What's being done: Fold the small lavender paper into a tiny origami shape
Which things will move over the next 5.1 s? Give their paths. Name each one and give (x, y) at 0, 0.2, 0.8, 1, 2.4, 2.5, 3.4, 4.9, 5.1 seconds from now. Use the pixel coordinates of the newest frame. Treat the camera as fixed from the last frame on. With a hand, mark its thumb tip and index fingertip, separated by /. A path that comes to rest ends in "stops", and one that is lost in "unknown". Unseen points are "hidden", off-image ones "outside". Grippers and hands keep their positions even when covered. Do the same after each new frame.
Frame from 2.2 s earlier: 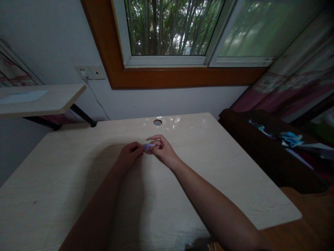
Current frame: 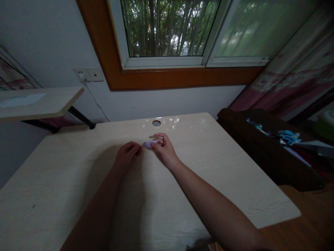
right hand: (152, 144)/(156, 136) (152, 144)/(155, 137) (151, 145)/(153, 140) (151, 145)/(152, 141) (154, 140)/(153, 138) (153, 141)/(153, 137) (150, 144)/(149, 143) stops

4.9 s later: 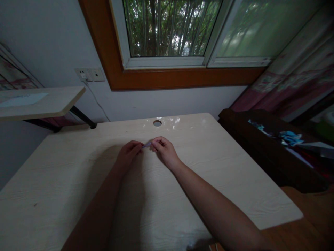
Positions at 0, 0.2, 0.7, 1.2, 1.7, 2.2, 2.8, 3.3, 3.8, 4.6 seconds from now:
small lavender folded paper: (147, 144) (148, 145) (147, 144) (147, 146) (147, 146) (146, 148) (147, 147) (147, 147) (146, 150) (145, 155)
left hand: (141, 146)/(143, 147) (143, 148)/(143, 147) (143, 147)/(143, 144) (144, 147)/(144, 146) (144, 148)/(144, 148) (144, 150)/(143, 148) (145, 152)/(146, 150) (145, 151)/(144, 145) (146, 152)/(141, 142) (145, 157)/(142, 148)
right hand: (153, 142)/(153, 143) (153, 141)/(153, 143) (154, 141)/(152, 140) (151, 145)/(151, 142) (150, 145)/(150, 145) (149, 149)/(147, 148) (149, 147)/(149, 147) (150, 146)/(149, 144) (149, 148)/(148, 149) (150, 153)/(148, 155)

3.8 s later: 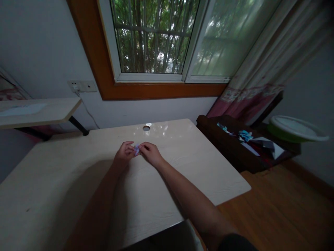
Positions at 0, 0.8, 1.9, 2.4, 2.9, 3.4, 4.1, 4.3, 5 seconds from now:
left hand: (136, 152)/(132, 144) (136, 155)/(133, 149) (139, 157)/(136, 148) (135, 153)/(133, 147) (137, 155)/(137, 152) (135, 154)/(135, 152) (136, 155)/(136, 154) (136, 154)/(135, 153) (135, 153)/(133, 149)
right hand: (139, 147)/(138, 149) (140, 152)/(138, 154) (143, 153)/(140, 154) (143, 149)/(143, 152) (142, 150)/(143, 154) (140, 153)/(141, 148) (140, 153)/(139, 154) stops

